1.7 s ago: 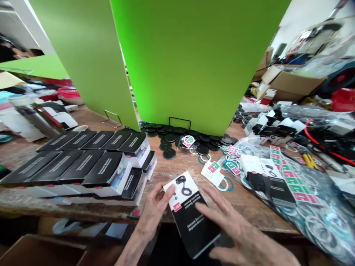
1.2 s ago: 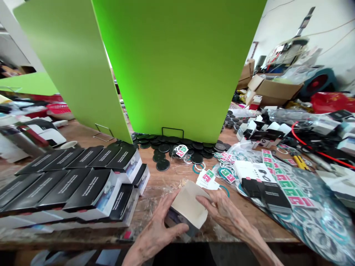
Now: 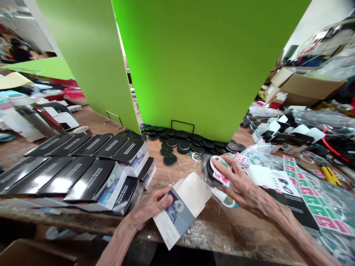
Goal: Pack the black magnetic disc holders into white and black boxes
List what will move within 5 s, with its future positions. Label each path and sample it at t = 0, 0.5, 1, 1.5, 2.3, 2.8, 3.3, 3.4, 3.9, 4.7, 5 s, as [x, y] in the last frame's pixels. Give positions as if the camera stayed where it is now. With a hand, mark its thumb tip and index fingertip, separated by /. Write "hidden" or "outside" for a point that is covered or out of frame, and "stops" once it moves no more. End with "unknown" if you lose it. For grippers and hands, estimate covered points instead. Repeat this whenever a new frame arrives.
black and white product box: [179, 211] [185, 239] [199, 222] [201, 204] [201, 204] [201, 204] [201, 204] [201, 204] [201, 204] [197, 204] [197, 204]
bagged black holder with sticker: [216, 171] [208, 225] [203, 214] [199, 205] [199, 205] [199, 205] [199, 205] [199, 205] [199, 205] hidden hidden
black round disc: [170, 160] [170, 160] [170, 160] [170, 160] [176, 167] [186, 160] [194, 161] [196, 160] [212, 163] [195, 199] hidden
white instruction leaflet: [222, 195] [222, 195] [222, 195] [222, 195] [236, 191] [243, 180] [241, 173] [240, 176] [230, 162] hidden hidden
left hand: [175, 199]/[182, 196] [193, 211]/[193, 221] [195, 213]/[198, 199] [188, 200]/[184, 179] [179, 165]/[174, 161] [187, 155]/[183, 154] [193, 156]/[189, 155] [194, 157]/[190, 155] [210, 157]/[204, 159] [190, 210]/[187, 191] [192, 209]/[186, 190]
right hand: [220, 182]/[211, 162] [213, 261]/[201, 212] [218, 229]/[205, 204] [224, 193]/[223, 185] [235, 180]/[233, 182] [242, 173]/[246, 181] [243, 170]/[241, 171] [245, 168]/[242, 170] [224, 161]/[220, 161] [210, 202]/[199, 189] [196, 214]/[193, 197]

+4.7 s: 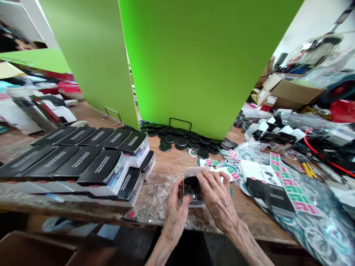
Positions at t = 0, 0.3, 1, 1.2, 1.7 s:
left hand: [188, 195]/[184, 180] [189, 194]/[184, 179] [189, 200]/[187, 184] [187, 194]/[188, 181] [191, 206]/[191, 187]
right hand: [205, 186]/[196, 176] [193, 196]/[190, 183] [219, 190]/[216, 176] [207, 190]/[209, 175] [204, 205]/[200, 186]

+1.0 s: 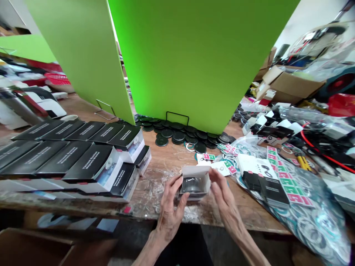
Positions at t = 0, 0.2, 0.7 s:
right hand: [215, 185]/[212, 171] [203, 185]/[205, 170] [200, 200]/[196, 181]

